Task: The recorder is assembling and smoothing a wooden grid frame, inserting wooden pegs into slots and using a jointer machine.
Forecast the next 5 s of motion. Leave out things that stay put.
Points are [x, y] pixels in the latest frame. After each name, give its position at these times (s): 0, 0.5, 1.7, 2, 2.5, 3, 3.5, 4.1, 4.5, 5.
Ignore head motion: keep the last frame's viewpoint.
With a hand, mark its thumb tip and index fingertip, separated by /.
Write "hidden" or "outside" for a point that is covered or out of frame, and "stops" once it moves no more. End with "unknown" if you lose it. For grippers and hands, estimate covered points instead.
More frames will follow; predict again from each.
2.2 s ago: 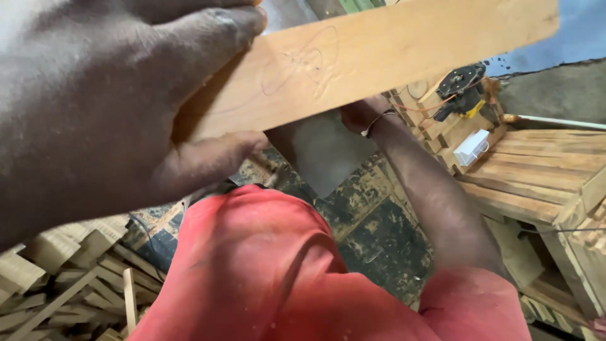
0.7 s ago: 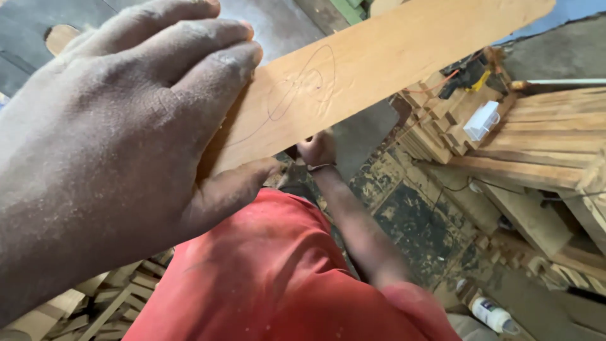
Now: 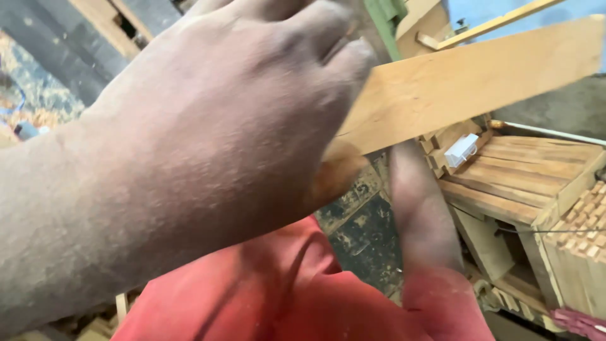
wooden grid frame: [417, 97] [416, 80] [419, 84] [423, 97] [437, 104] [426, 94] [438, 108] [446, 105] [438, 97] [442, 103]
left hand: [349, 163]/[340, 66] [333, 152]/[330, 67] [331, 135]/[341, 52] [341, 174]/[357, 54] [330, 125]/[368, 50] [340, 159]/[344, 66] [343, 166]/[374, 62] [360, 180]/[372, 60] [342, 174]/[363, 45] [361, 182]/[375, 53]
right hand: [342, 95]/[349, 85] [329, 94]/[337, 84] [313, 102]/[321, 87] [337, 123]/[344, 106] [357, 140]/[362, 124] [346, 107]/[353, 84] [340, 116]/[351, 83] [326, 132]/[329, 104] [323, 125]/[330, 96] [336, 130]/[339, 117]

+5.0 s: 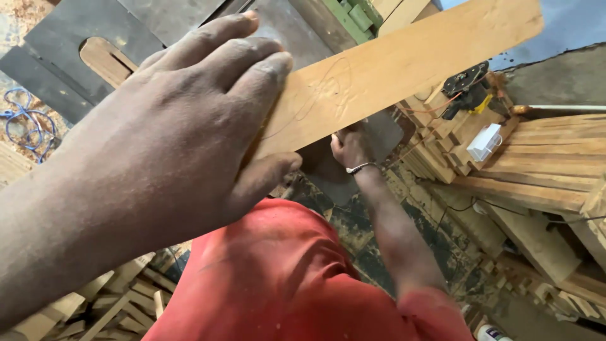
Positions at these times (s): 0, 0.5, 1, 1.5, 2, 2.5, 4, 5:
wooden grid frame: [346, 87] [350, 83] [338, 89] [331, 75] [313, 77] [323, 75] [337, 96] hidden
left hand: [291, 171]/[274, 55] [283, 163]/[274, 57] [291, 161]/[277, 71] [281, 149]/[260, 81] [270, 146]/[255, 68] [280, 150]/[258, 63] [285, 169]/[268, 70] unknown
right hand: [334, 139]/[336, 127] [319, 132]/[321, 123] [333, 142]/[332, 133] [323, 128]/[322, 106] [330, 120]/[332, 103] [332, 118]/[338, 107] [364, 110]/[359, 100] [341, 130]/[347, 113]

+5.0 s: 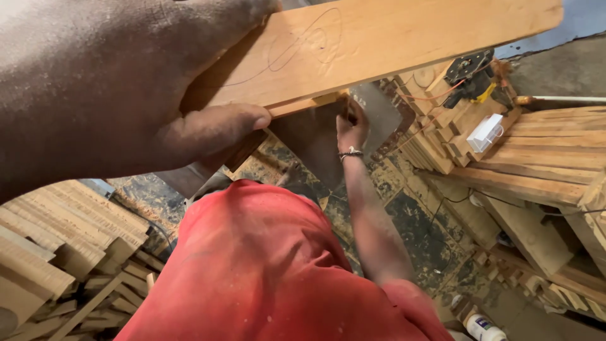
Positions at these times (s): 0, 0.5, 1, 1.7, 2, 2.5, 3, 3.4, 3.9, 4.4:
wooden grid frame: hidden hidden [334, 61] [348, 25] [339, 17] outside outside [306, 25] [290, 107] [282, 110]
short wooden stick: [345, 107] [328, 117] [309, 136] hidden hidden hidden hidden [358, 140] [329, 116] [343, 118]
right hand: [339, 114]/[346, 97] [324, 124]/[333, 105] [308, 142]/[320, 130] [336, 93]/[338, 78] [339, 96]/[341, 84] [339, 119]/[341, 111] [343, 116]/[345, 113] [350, 117]/[348, 117] [325, 109]/[324, 104] [339, 105]/[337, 100]

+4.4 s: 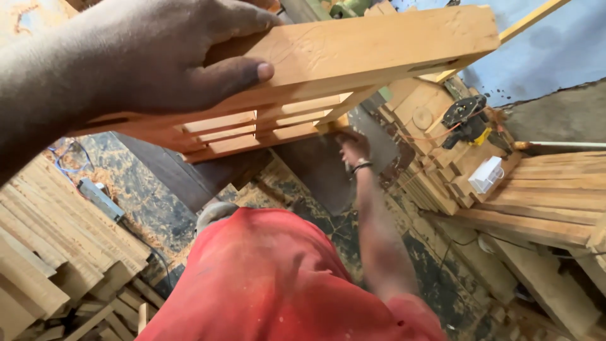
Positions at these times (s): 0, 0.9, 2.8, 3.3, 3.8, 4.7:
wooden grid frame: [275, 99] [256, 101] [246, 93] hidden hidden [240, 45]
short wooden stick: [343, 147] [328, 176] [276, 194] [299, 221] [325, 236] [301, 203]
left hand: [265, 73]/[261, 28] [240, 49]/[250, 11] [176, 80]/[150, 14] unknown
right hand: [339, 135]/[337, 131] [336, 163]/[323, 149] [277, 185]/[281, 170] [299, 210]/[300, 198] [333, 227]/[339, 216] [297, 201]/[304, 187]

